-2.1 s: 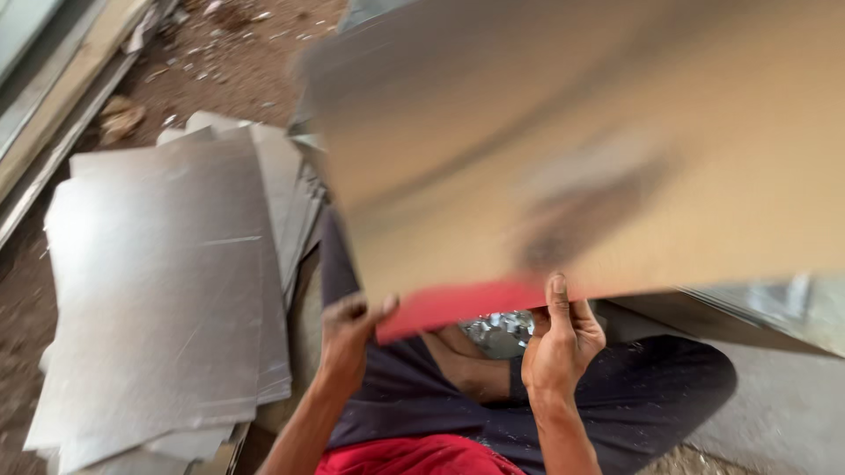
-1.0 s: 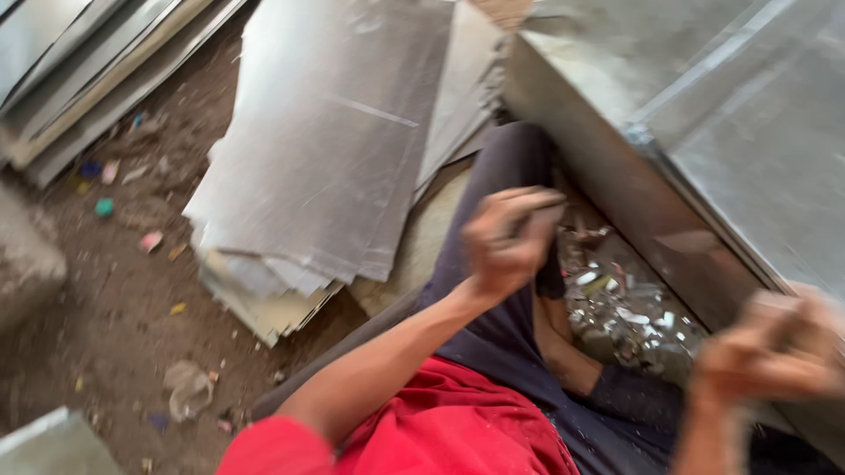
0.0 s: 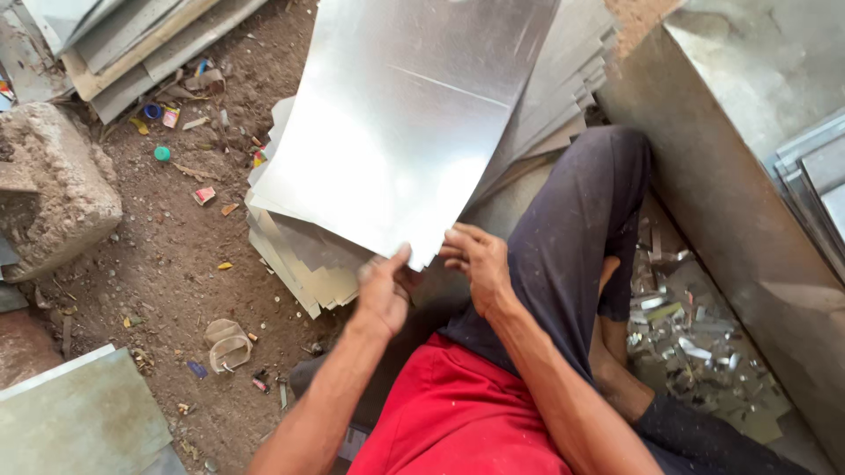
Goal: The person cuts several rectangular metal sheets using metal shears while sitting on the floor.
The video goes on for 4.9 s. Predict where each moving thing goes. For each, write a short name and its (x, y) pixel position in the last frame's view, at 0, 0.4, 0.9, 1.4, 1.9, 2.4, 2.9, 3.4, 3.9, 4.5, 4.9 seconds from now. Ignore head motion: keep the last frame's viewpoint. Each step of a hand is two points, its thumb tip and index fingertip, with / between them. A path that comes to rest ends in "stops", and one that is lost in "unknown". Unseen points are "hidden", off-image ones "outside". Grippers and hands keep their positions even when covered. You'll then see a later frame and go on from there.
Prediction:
rectangular metal sheet: (403, 106) (406, 186) (664, 105) outside outside outside outside stops
left hand: (406, 242)/(404, 247) (395, 331)/(397, 330) (476, 358)/(476, 349) (744, 255)/(732, 240) outside outside outside outside outside outside outside
right hand: (454, 231)/(446, 227) (464, 203)/(459, 207) (671, 272)/(666, 276) (835, 464)/(769, 450) outside outside outside outside outside outside outside

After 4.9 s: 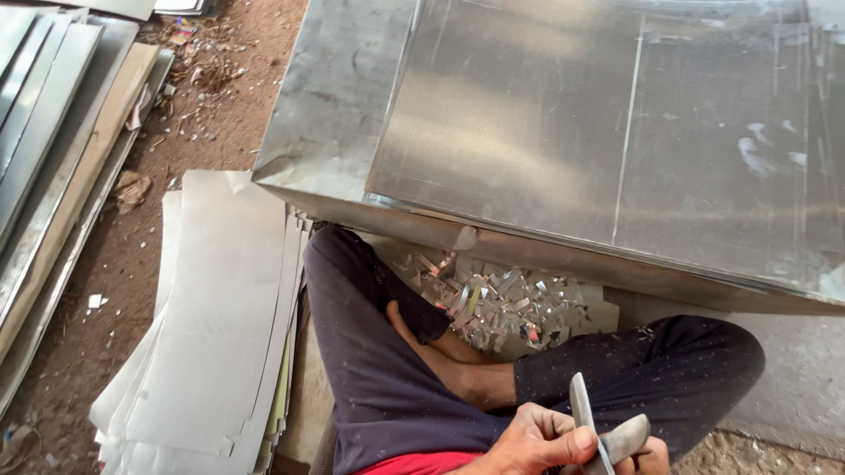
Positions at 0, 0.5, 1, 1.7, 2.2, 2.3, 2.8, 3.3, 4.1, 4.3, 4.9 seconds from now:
rectangular metal sheet: (601, 119) (601, 119) (601, 119) (597, 130) (585, 122) (609, 143) (644, 209) (639, 231) (598, 234) (462, 218) (449, 236)
metal shears with teal handles: (601, 451) (598, 447) (553, 382) (611, 384) (573, 387) (605, 408) (525, 368) (523, 348) (560, 372) (611, 402) (599, 392)
left hand: (587, 435)/(571, 465) (586, 424)/(572, 460) (424, 208)/(405, 182) (380, 199)/(373, 181) (433, 208)/(427, 200) (459, 261)/(458, 258) (487, 301)/(494, 295) (491, 301)/(498, 297) (492, 251)/(499, 287) (569, 318)/(575, 319) (593, 338)/(592, 329)
right hand: (590, 432)/(602, 418) (583, 423)/(591, 408) (542, 457)/(539, 438) (578, 440)/(573, 423) (564, 437)/(559, 421) (562, 442)/(563, 429) (542, 454)/(521, 418) (538, 437)/(526, 399) (576, 458)/(560, 434) outside/(574, 434) (563, 453)/(557, 411)

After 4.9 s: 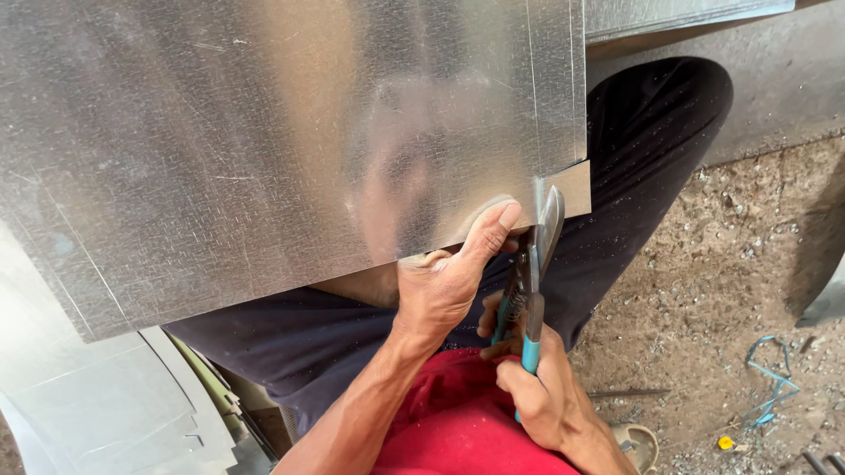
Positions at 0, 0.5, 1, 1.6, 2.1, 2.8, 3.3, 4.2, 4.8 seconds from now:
rectangular metal sheet: (291, 132) (287, 120) (274, 105) (480, 43) (474, 51) (286, 80) (306, 118) (223, 107) (398, 24)
metal shears with teal handles: (528, 288) (537, 277) (545, 279) (470, 274) (473, 260) (573, 284) (549, 263) (570, 260) (444, 280)
left hand: (503, 224)/(500, 208) (497, 198)/(490, 186) (318, 240)/(341, 227) (368, 227)/(375, 214) (372, 230)/(377, 217) (491, 176)/(493, 178) (527, 198)/(521, 174) (348, 230)/(367, 202) (289, 213)/(289, 190)
right hand: (507, 369)/(490, 314) (540, 338)/(541, 324) (548, 338)/(548, 331) (484, 364)/(457, 312) (486, 340)/(474, 316) (548, 364)/(526, 303) (526, 344)/(509, 289) (570, 323)/(572, 316) (469, 378)/(433, 319)

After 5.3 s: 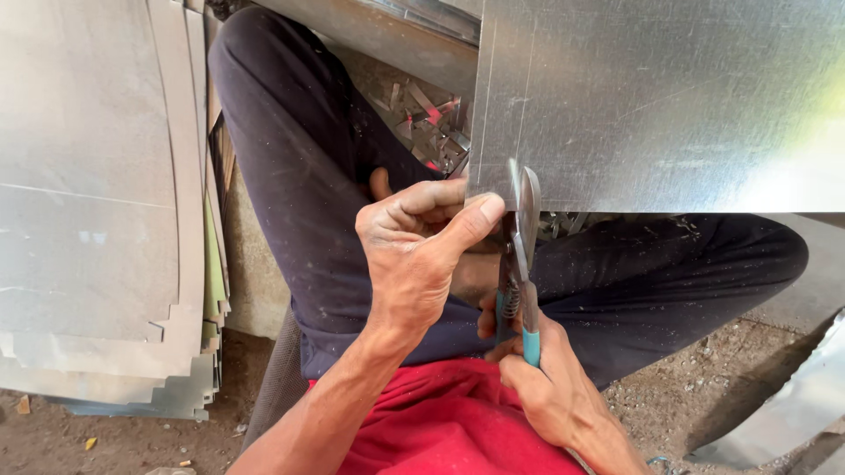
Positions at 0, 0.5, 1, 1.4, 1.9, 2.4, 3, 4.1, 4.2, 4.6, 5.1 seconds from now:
rectangular metal sheet: (667, 92) (715, 117) (595, 97) (618, 134) (621, 120) (567, 104) (719, 128) (586, 101) (598, 108) (596, 112) (614, 34)
metal shears with teal handles: (520, 270) (519, 278) (607, 337) (596, 323) (615, 337) (614, 333) (544, 282) (628, 326) (615, 316) (622, 310) (603, 332)
left hand: (486, 207)/(485, 182) (524, 70)/(481, 147) (644, 255)/(636, 237) (648, 270)/(640, 247) (669, 253)/(654, 237) (316, 109)/(348, 124) (522, 213)/(527, 204) (652, 249)/(643, 230) (655, 254)/(647, 232) (653, 256)/(647, 234) (680, 251)/(664, 250)
right hand: (510, 364)/(488, 314) (508, 353)/(504, 350) (574, 401)/(554, 347) (575, 392)/(563, 346) (599, 381)/(598, 373) (576, 385)/(565, 377) (528, 366)/(510, 308) (587, 388)/(574, 335) (586, 380)/(575, 326) (596, 374)/(583, 350) (586, 383)/(595, 372)

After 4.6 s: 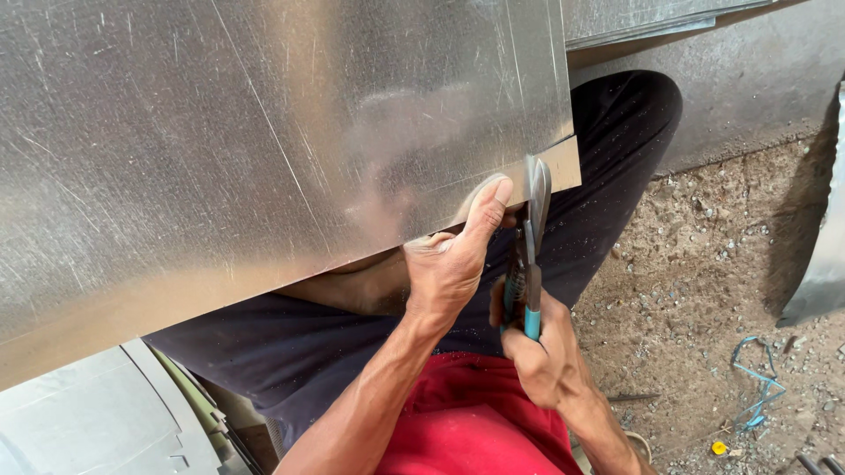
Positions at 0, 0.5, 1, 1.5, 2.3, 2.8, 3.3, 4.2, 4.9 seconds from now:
rectangular metal sheet: (271, 132) (159, 91) (42, 78) outside hidden hidden hidden outside outside
metal shears with teal handles: (528, 257) (540, 282) (366, 290) (366, 290) (366, 290) (366, 290) (366, 290) (366, 290) (405, 217)
left hand: (501, 200)/(494, 179) (499, 189)/(491, 194) (303, 216)/(320, 243) outside/(21, 394) outside outside outside outside outside
right hand: (514, 335)/(502, 314) (558, 336)/(565, 321) (564, 257)/(556, 237) (261, 273)/(276, 270) (20, 182)/(28, 189) (84, 213)/(70, 213) (75, 254)/(62, 255) (329, 263)/(344, 212) (437, 246)/(433, 174)

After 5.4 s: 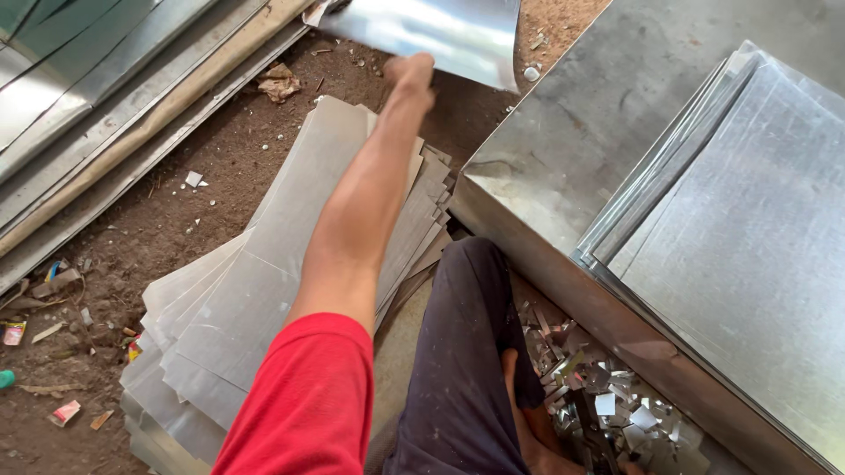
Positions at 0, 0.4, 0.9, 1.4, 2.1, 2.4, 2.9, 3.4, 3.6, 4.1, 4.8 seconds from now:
rectangular metal sheet: (429, 26) (452, 34) (487, 45) (487, 45) hidden hidden hidden hidden hidden hidden hidden
rectangular metal sheet: (753, 237) (753, 237) (753, 237) outside (819, 396) (797, 413) (795, 413) (712, 366) (598, 299) (588, 300) (603, 294)
metal shears with teal handles: (597, 453) (600, 455) (603, 458) outside outside outside outside outside outside outside outside

